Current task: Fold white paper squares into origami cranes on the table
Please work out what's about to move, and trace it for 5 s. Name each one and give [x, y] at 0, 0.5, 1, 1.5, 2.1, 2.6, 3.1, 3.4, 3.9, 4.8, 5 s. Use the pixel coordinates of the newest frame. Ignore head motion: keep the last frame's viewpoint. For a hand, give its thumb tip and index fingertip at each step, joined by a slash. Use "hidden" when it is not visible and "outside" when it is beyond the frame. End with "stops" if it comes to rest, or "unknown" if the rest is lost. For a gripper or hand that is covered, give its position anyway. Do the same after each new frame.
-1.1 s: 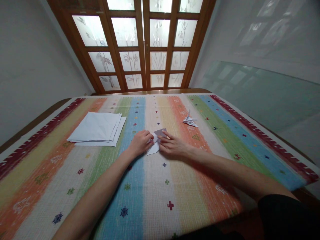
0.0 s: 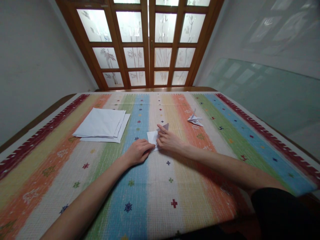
partly folded white origami paper: [155, 139] [158, 137] [158, 138] [162, 140] [162, 147] [160, 145] [160, 145] [160, 144] [163, 142] [161, 139] [162, 139]
left hand: [151, 151]/[155, 150] [157, 156]/[155, 153] [163, 157]/[162, 144] [165, 144]/[161, 141] [160, 129]/[160, 132] [158, 129]/[159, 127] [161, 154]/[161, 136] [161, 154]/[160, 137] [159, 143]/[161, 136] [159, 147]/[158, 139] [157, 144]/[157, 136]
right hand: [159, 142]/[160, 142] [166, 142]/[164, 136] [162, 133]/[161, 128] [163, 130]/[161, 132] [161, 130]/[160, 133] [163, 132]/[161, 134] [164, 140]/[160, 140] [164, 148]/[160, 147] unknown

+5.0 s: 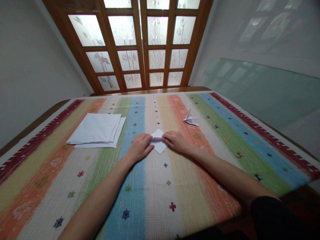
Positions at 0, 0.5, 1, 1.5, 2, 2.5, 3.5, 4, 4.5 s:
left hand: [153, 146]/[154, 139] [152, 140]/[147, 128] [153, 143]/[147, 129] [158, 153]/[155, 137] [154, 146]/[153, 146] [152, 142]/[151, 139] [153, 142]/[153, 140] [153, 142]/[151, 139] [156, 146]/[159, 146]
right hand: [163, 140]/[162, 141] [163, 133]/[162, 137] [162, 136]/[161, 131] [167, 134]/[163, 133] [163, 147]/[164, 148] [163, 144]/[164, 143] [161, 143]/[164, 146] [164, 144]/[169, 146] [165, 136]/[164, 132]

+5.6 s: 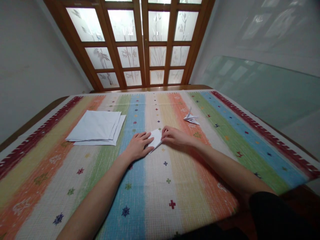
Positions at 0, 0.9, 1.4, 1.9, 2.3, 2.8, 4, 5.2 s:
left hand: [153, 148]/[154, 140] [152, 150]/[153, 138] [152, 150]/[155, 141] [152, 150]/[152, 135] [154, 151]/[151, 133] [150, 146]/[149, 144] [147, 135]/[144, 128] [152, 143]/[150, 146]
right hand: [162, 140]/[161, 142] [154, 137]/[156, 136] [160, 135]/[161, 135] [160, 138]/[158, 135] [161, 142]/[158, 144] [166, 141]/[162, 144] [160, 146]/[159, 129] [163, 141]/[163, 143]

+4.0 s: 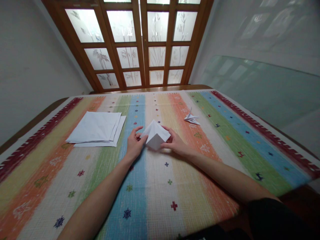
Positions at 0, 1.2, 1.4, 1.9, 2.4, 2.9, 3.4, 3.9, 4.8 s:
left hand: [148, 136]/[144, 129] [153, 144]/[151, 146] [154, 143]/[153, 146] [157, 148]/[150, 128] [153, 141]/[147, 125] [151, 141]/[148, 126] [148, 140]/[148, 127] [153, 141]/[151, 130] [151, 139]/[152, 136]
right hand: [161, 146]/[159, 129] [164, 142]/[163, 144] [162, 143]/[161, 142] [154, 147]/[149, 142] [164, 148]/[153, 141] [161, 143]/[163, 145] [163, 142]/[162, 141] [166, 138]/[163, 137] [162, 136]/[159, 135]

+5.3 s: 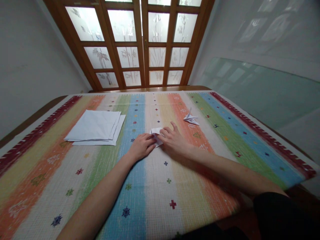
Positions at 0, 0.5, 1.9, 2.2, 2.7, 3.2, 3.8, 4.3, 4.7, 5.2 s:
partly folded white origami paper: [157, 136] [156, 136] [157, 137] [156, 136] [157, 136] [157, 137] [159, 129] [158, 144] [159, 144] [159, 142]
left hand: [155, 145]/[157, 143] [154, 143]/[155, 145] [156, 146]/[152, 146] [154, 143]/[152, 145] [154, 142]/[152, 143] [154, 143]/[155, 141] [155, 144]/[158, 142] [152, 140]/[156, 135] [158, 152]/[161, 141] [158, 157]/[160, 140]
right hand: [161, 141]/[157, 138] [160, 136]/[161, 138] [160, 142]/[163, 138] [161, 137]/[163, 137] [158, 133]/[161, 135] [157, 133]/[153, 135] [162, 131]/[162, 127] [160, 137]/[156, 138] [163, 141]/[158, 140] [158, 156]/[158, 154]

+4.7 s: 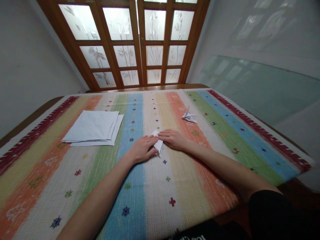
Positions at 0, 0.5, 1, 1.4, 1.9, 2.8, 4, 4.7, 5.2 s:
left hand: [157, 151]/[160, 140] [157, 156]/[158, 139] [155, 148]/[158, 139] [161, 156]/[158, 138] [154, 148]/[155, 139] [151, 137]/[149, 141] [155, 145]/[154, 144] [165, 155]/[155, 146] [158, 154]/[151, 143]
right hand: [162, 140]/[157, 139] [157, 155]/[157, 153] unknown

